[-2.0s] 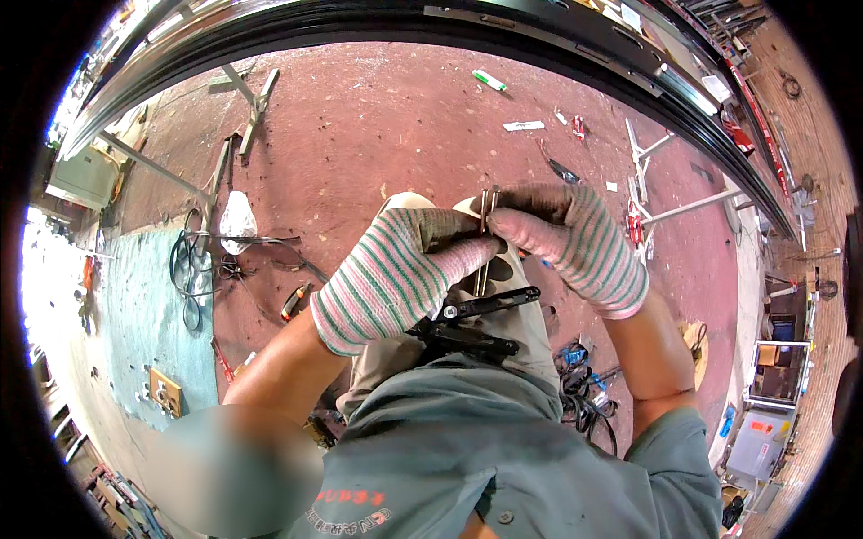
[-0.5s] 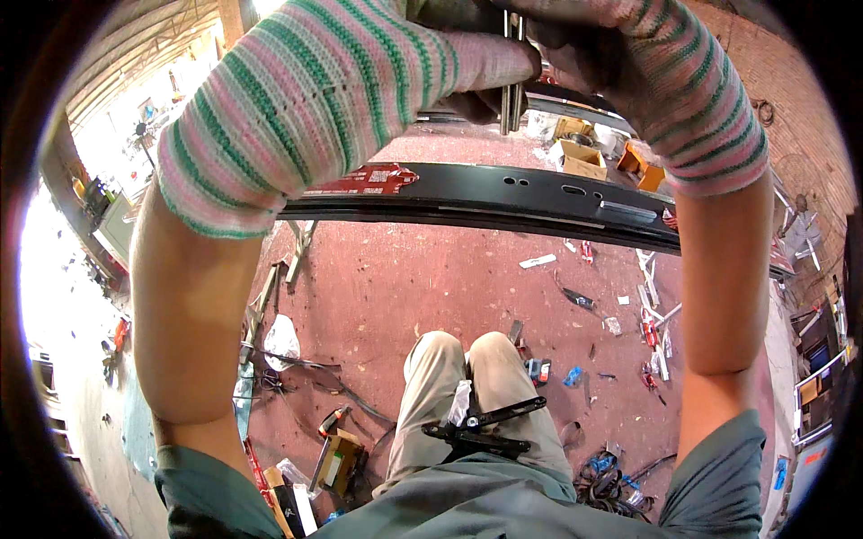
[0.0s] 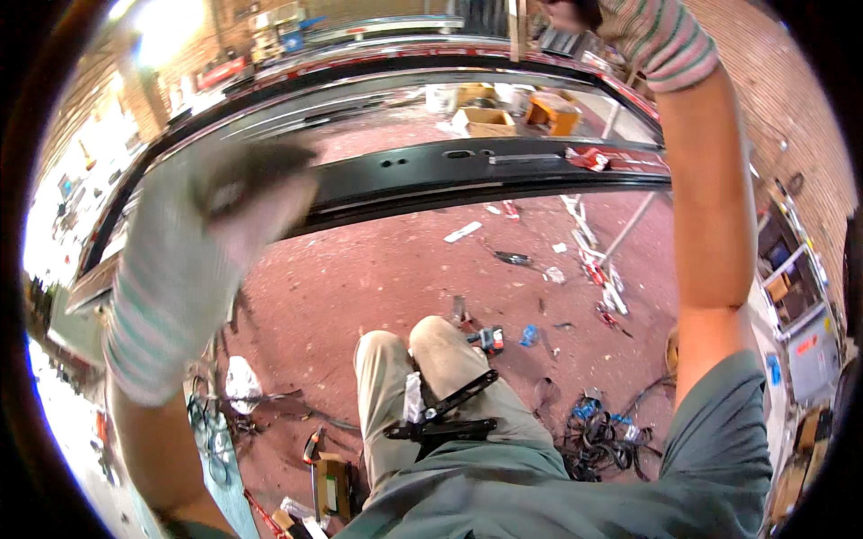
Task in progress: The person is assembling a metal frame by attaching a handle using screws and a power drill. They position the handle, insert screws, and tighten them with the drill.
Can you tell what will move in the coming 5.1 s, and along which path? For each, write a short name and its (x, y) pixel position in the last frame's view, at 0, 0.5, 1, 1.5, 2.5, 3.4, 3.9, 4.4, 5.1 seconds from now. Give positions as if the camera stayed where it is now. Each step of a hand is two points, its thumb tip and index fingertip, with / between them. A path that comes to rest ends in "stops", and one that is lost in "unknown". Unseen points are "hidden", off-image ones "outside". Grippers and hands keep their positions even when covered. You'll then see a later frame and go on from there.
black handle plate with plastic-wrapped lever: (458, 396) (458, 396) (458, 396) (458, 396) (436, 418) (449, 427) (450, 415) (435, 417) (438, 424)
black handle plate with plastic-wrapped lever: (442, 431) (442, 431) (442, 431) (447, 433) (434, 443) (441, 446) (475, 444) (484, 453) hidden
long silver screws: (518, 30) (615, 157) (612, 157) hidden hidden hidden hidden hidden hidden
left hand: (275, 215)/(277, 182) (342, 377)/(345, 371) (354, 388)/(355, 382) (410, 437)/(403, 403) (400, 448)/(399, 430) (430, 452)/(423, 440) (422, 447)/(422, 431) (435, 450)/(429, 408) (442, 435)/(439, 413)
right hand: outside/(496, 2) (601, 145)/(612, 147) (613, 140)/(623, 143) (609, 231)/(608, 234) (456, 417)/(451, 397) (469, 437)/(465, 419) (470, 432)/(462, 413) (455, 437)/(443, 419) (448, 447)/(458, 423)

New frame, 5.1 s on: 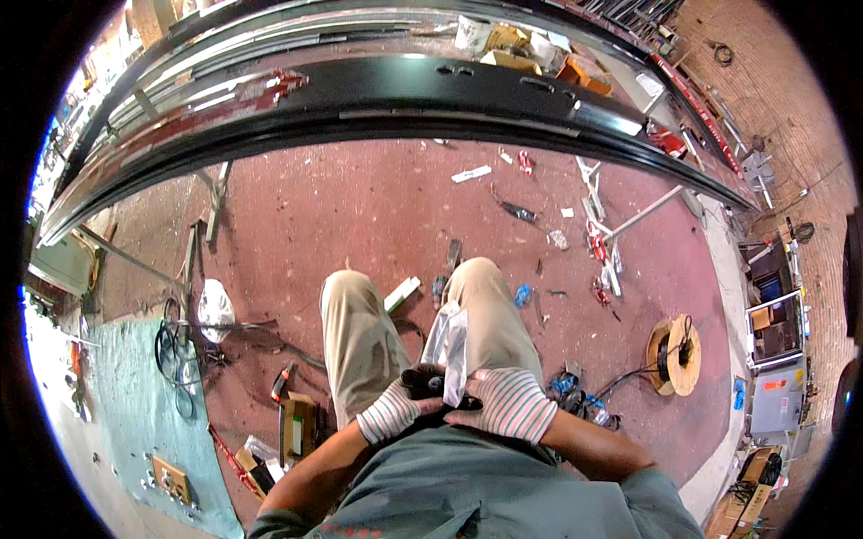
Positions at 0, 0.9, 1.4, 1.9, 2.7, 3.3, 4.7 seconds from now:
black handle plate with plastic-wrapped lever: (445, 391) (463, 408) (483, 401) (473, 354) stops
black handle plate with plastic-wrapped lever: hidden (456, 328) (477, 309) (479, 311) (451, 279) (443, 183) (426, 150)
square metal spindle rod: (610, 115) (610, 115) (610, 115) (585, 106) (466, 29) (452, 42) (444, 59)
left hand: (446, 403)/(446, 375) (427, 334)/(436, 332) (447, 320)/(454, 315) (454, 321)/(460, 318) (435, 286)/(434, 285) (417, 191)/(416, 186) (441, 145)/(449, 147)
right hand: (453, 421)/(466, 392) (467, 421)/(476, 397) (488, 395)/(503, 376) (606, 113)/(592, 91) outside (457, 7)/(452, 0) (456, 55)/(443, 48)

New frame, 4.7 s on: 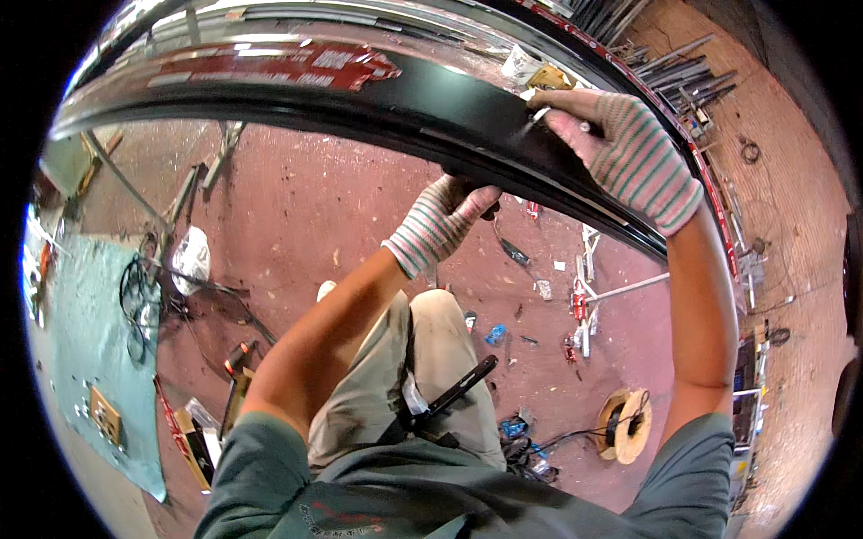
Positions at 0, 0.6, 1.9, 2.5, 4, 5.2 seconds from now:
black handle plate with plastic-wrapped lever: (454, 393) (454, 393) (509, 411) (538, 87) (533, 125) (547, 131)
black handle plate with plastic-wrapped lever: (475, 189) (503, 199) (515, 217) (515, 211) (525, 211) hidden
left hand: (494, 191)/(496, 191) (506, 185)/(510, 166) (530, 141)/(528, 157) (522, 138)/(524, 152) (512, 100)/(541, 112) (516, 92)/(521, 131)
right hand: (557, 117)/(543, 101) (606, 121)/(596, 94) (503, 428)/(505, 380) (532, 69)/(580, 58) (555, 124)/(560, 75) (704, 111)/(664, 93)

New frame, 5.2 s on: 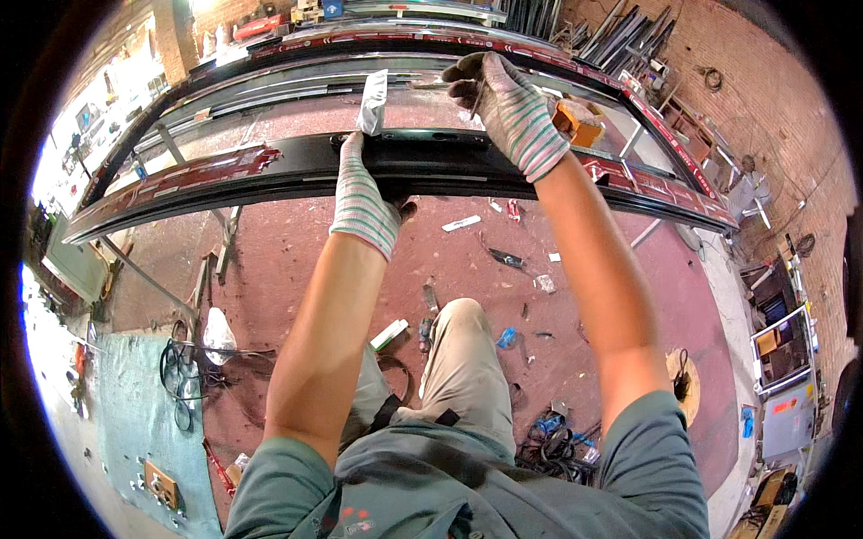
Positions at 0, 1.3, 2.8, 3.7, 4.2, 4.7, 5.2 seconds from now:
black handle plate with plastic-wrapped lever: hidden (410, 202) (393, 199) (387, 197) stops
left hand: (356, 128)/(387, 149) (379, 162)/(390, 168) (388, 190)/(395, 182) (441, 152)/(453, 170) stops
right hand: (491, 53)/(460, 63) (478, 140)/(472, 128) (490, 154)/(483, 133) (498, 148)/(496, 124) (498, 148)/(487, 134) stops

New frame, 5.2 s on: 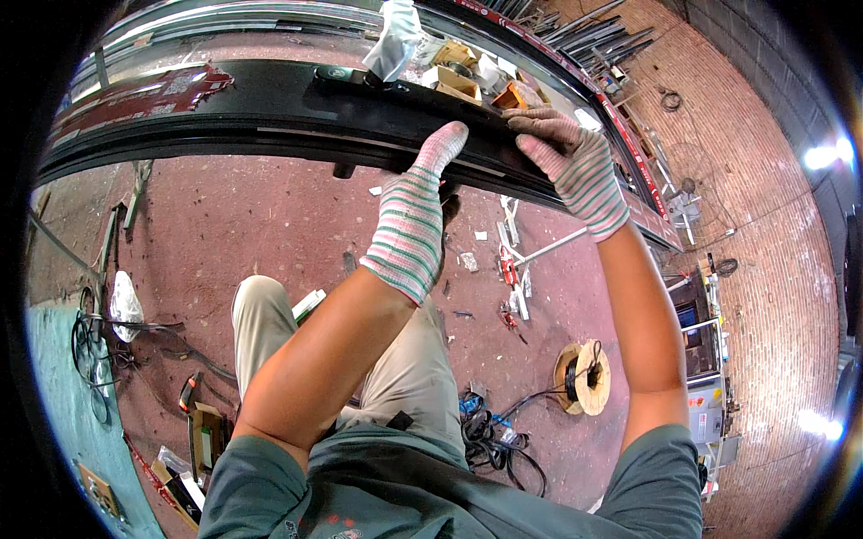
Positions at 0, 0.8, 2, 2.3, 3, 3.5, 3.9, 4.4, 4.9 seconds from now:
black handle plate with plastic-wrapped lever: (411, 92) (409, 95) (411, 98) (406, 95) (407, 94) (404, 96) (407, 89) (496, 16) hidden
black handle plate with plastic-wrapped lever: (359, 168) (354, 171) (361, 175) (357, 174) (353, 171) (358, 175) (358, 166) (399, 149) (412, 108)
left hand: (457, 132)/(446, 151) (466, 117)/(448, 133) (463, 110)/(447, 129) (463, 115)/(445, 135) (461, 117)/(443, 136) (454, 127)/(440, 143) (434, 178)/(427, 159) (454, 179)/(453, 153) (454, 175)/(442, 141)
right hand: (521, 139)/(512, 124) (521, 146)/(511, 125) (524, 147)/(509, 123) (519, 146)/(510, 124) (521, 144)/(507, 122) (516, 143)/(506, 120) (520, 138)/(517, 116) (542, 137)/(542, 116) (572, 135)/(573, 110)

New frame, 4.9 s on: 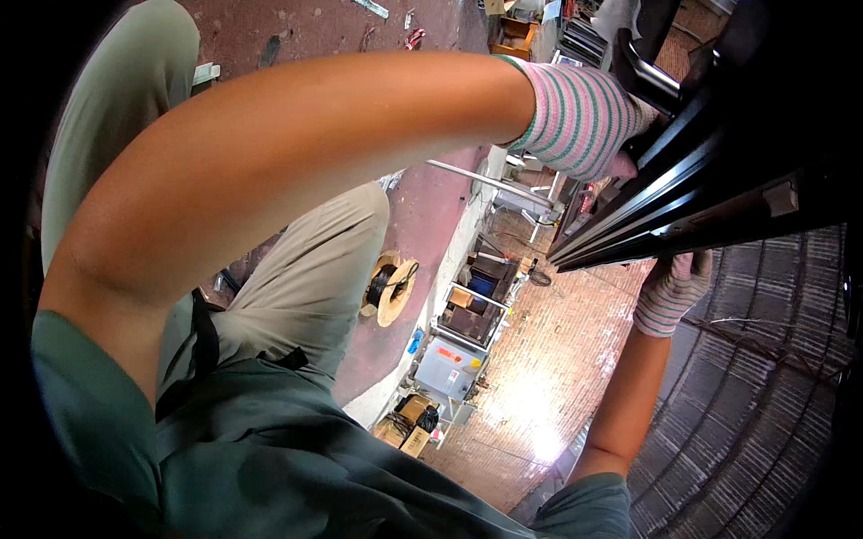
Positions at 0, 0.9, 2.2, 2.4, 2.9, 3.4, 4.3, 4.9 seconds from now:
black handle plate with plastic-wrapped lever: hidden hidden (664, 119) (668, 114) (688, 115) (694, 117) (738, 164) (713, 147)
black handle plate with plastic-wrapped lever: (667, 92) (674, 111) (544, 70) (548, 55) hidden hidden (698, 160) hidden
left hand: (626, 178)/(628, 122) (623, 180)/(621, 135) (586, 163)/(607, 151) (583, 156)/(614, 139) (580, 150)/(606, 134) (582, 137)/(608, 124) (736, 193)/(697, 150) (741, 165)/(710, 130)
right hand: (681, 244)/(690, 225) (677, 253)/(691, 231) (671, 232)/(686, 210) (676, 230)/(690, 203) (672, 228)/(688, 212) (671, 230)/(685, 216) (678, 234)/(691, 227) (636, 274)/(662, 274)

